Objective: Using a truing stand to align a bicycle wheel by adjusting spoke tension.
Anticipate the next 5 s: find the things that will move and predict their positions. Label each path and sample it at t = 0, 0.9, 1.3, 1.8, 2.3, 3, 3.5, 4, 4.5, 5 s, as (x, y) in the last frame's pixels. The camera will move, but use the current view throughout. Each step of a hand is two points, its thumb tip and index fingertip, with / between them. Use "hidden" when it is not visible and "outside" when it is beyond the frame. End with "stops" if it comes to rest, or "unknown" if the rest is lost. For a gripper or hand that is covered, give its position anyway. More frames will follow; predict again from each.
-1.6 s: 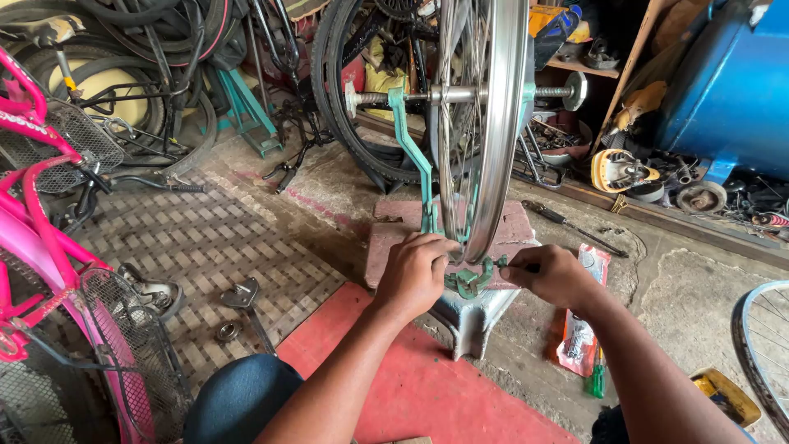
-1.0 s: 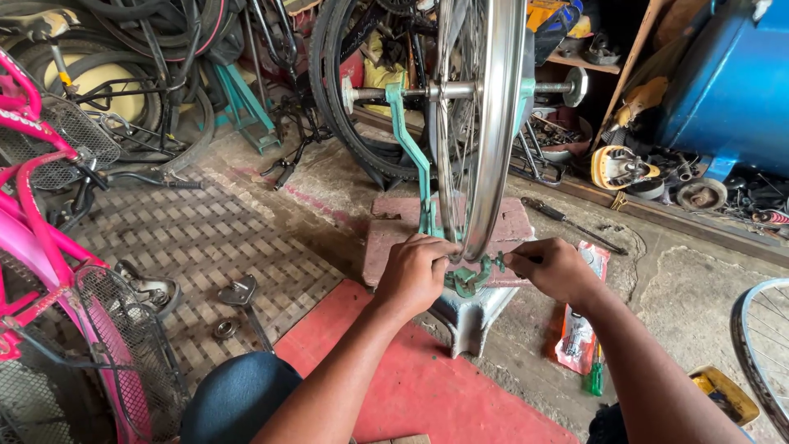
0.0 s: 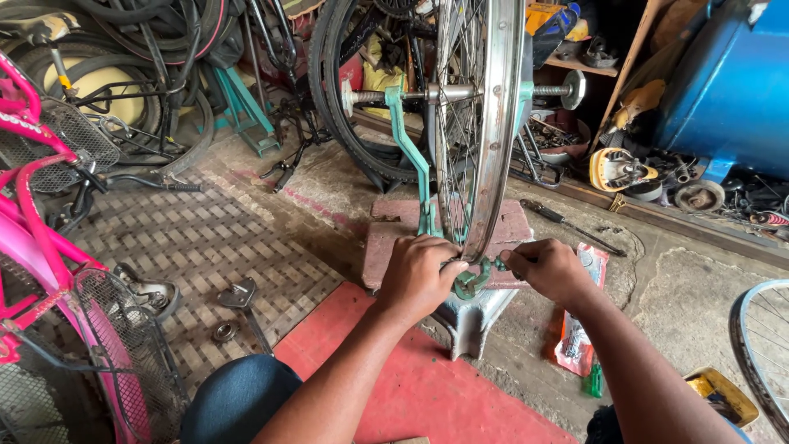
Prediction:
small round spoke wrench: hidden hidden hidden hidden (477, 241) (464, 251) (452, 244) (456, 244) (465, 241) (460, 245)
left hand: (464, 261)/(457, 255) (474, 237)/(459, 235) (465, 253)/(453, 256) (462, 276)/(445, 243) (449, 285)/(446, 273) (448, 283)/(434, 273) (452, 283)/(433, 275) (451, 281)/(442, 264) (454, 278)/(445, 251) (454, 275)/(439, 235)
right hand: (503, 256)/(512, 266) (502, 253)/(508, 262) (500, 251)/(512, 264) (516, 242)/(512, 239) (473, 238)/(482, 234) (459, 244)/(469, 248) (451, 247)/(453, 245) (459, 250)/(453, 238) (468, 242)/(467, 239) (460, 243)/(458, 240)

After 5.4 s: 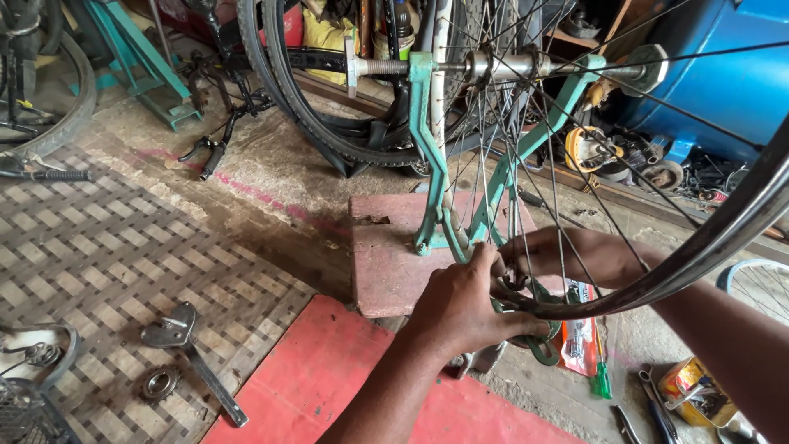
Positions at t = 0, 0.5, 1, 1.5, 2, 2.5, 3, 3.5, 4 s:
silver spoked bicycle wheel: (555, 121) (556, 122) (561, 126) (557, 121) (557, 130) (555, 138) (559, 131) (554, 127) (553, 127)
small round spoke wrench: (514, 276) (511, 278) (571, 240) (537, 277) (539, 284) stops
left hand: (544, 334)/(498, 271) (543, 335)/(496, 267) (557, 355)/(511, 311) (552, 348)/(485, 314) (555, 350)/(501, 316) (548, 348)/(503, 308) (551, 349)/(489, 314) (548, 348)/(485, 312) (551, 347)/(494, 316)
right hand: (522, 271)/(502, 260) (500, 271)/(516, 271) (572, 227)/(561, 218) (552, 284)/(528, 267) (562, 288)/(520, 266) (555, 280)/(516, 262) (555, 292)/(513, 271) (547, 277)/(515, 271) (556, 281)/(511, 265)

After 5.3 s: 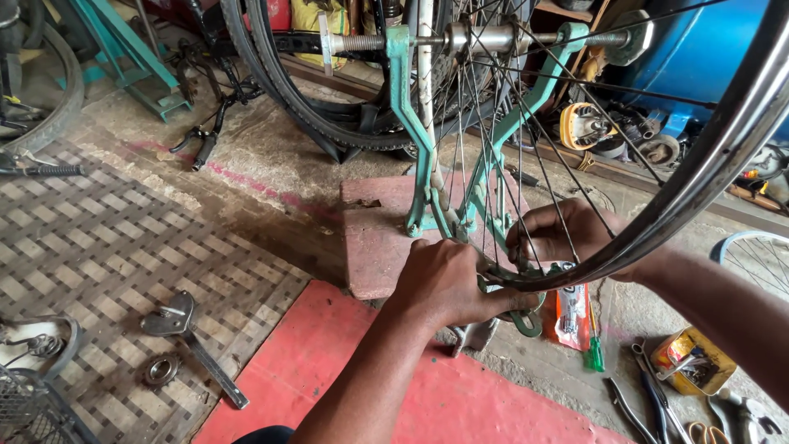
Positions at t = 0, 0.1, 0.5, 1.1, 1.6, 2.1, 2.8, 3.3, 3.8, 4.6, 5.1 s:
small round spoke wrench: (521, 257) (521, 256) (521, 265) (525, 254) (526, 256) (525, 259) (531, 246) (523, 259) (518, 263) (503, 250) (502, 255)
left hand: (532, 317)/(469, 282) (532, 316)/(467, 283) (531, 320)/(465, 296) (537, 321)/(498, 284) (536, 317)/(486, 283) (536, 319)/(484, 284) (534, 318)/(468, 299) (536, 318)/(490, 284) (534, 318)/(472, 293) (522, 335)/(495, 284) (512, 326)/(481, 271)
right hand: (523, 254)/(512, 255) (516, 251)/(517, 252) (498, 252)/(524, 255) (537, 260)/(513, 248) (536, 273)/(495, 236) (528, 254)/(509, 253) (549, 250)/(519, 240) (537, 257)/(501, 238) (498, 250)/(533, 254) (510, 252)/(501, 238) (504, 254)/(523, 243)

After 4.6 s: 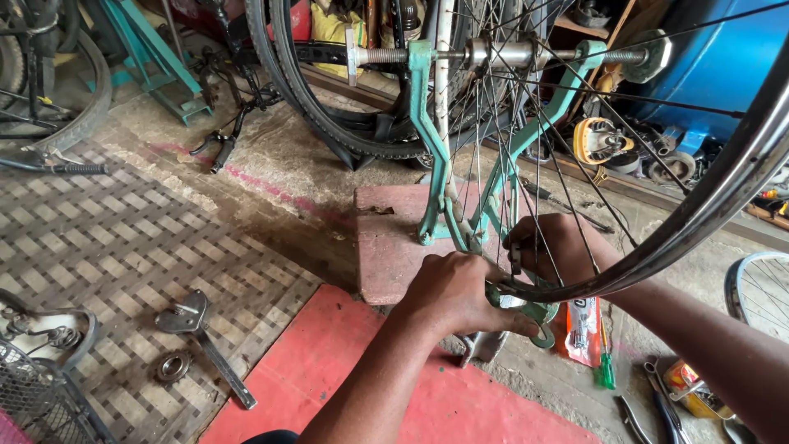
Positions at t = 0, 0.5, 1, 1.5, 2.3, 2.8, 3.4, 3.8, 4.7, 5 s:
silver spoked bicycle wheel: (555, 111) (557, 108) (558, 108) (556, 108) (560, 108) (567, 110) (580, 94) (559, 98) (533, 87) (528, 88)
small round spoke wrench: (515, 259) (515, 263) (512, 265) (510, 261) (516, 262) (520, 257) hidden hidden (518, 243) (516, 243)
left hand: (532, 343)/(507, 292) (522, 333)/(493, 279) (516, 322)/(499, 279) (516, 327)/(501, 277) (517, 324)/(496, 282) (525, 327)/(501, 279) (571, 340)/(516, 255) (571, 316)/(544, 259) (541, 269)/(536, 239) (537, 271)/(531, 248)
right hand: (522, 260)/(514, 247) (517, 262)/(536, 252) (509, 278)/(505, 268) (516, 259)/(502, 247) (496, 274)/(537, 256) (523, 269)/(524, 265) (529, 266)/(516, 239) (530, 237)/(525, 227) (522, 226)/(512, 225) (522, 232)/(512, 223)

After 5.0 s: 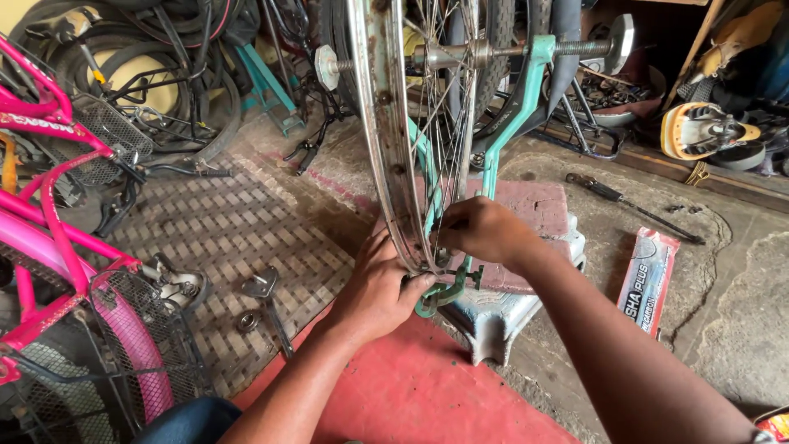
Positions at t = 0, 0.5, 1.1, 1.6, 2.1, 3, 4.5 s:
silver spoked bicycle wheel: (414, 105) (424, 97) (418, 99) (419, 103) (422, 104) (411, 102) (405, 120)

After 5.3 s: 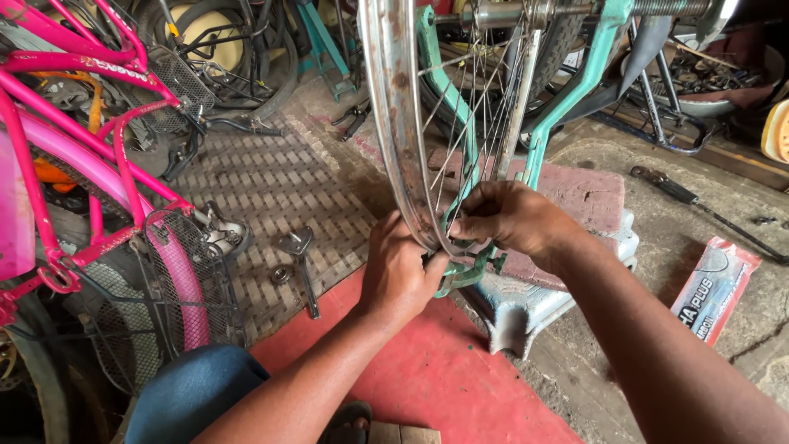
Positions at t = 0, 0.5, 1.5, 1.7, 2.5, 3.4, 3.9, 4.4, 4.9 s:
silver spoked bicycle wheel: (441, 86) (445, 88) (447, 94) (448, 95) (453, 97) (484, 83) (299, 85) (388, 75) (466, 71)
left hand: (446, 250)/(446, 226) (449, 252)/(449, 229) (450, 252)/(453, 219) (450, 251)/(447, 230) (452, 255)/(453, 238) (418, 266)/(425, 242) (303, 170)/(317, 161) (374, 236)/(364, 237) (381, 251)/(386, 239)
right hand: (453, 233)/(463, 223) (465, 217)/(459, 206) (456, 211)/(465, 215) (460, 217)/(467, 219) (462, 230)/(468, 221) (506, 214)/(503, 199) (478, 269)/(478, 258) (463, 283)/(470, 258) (512, 282)/(502, 271)

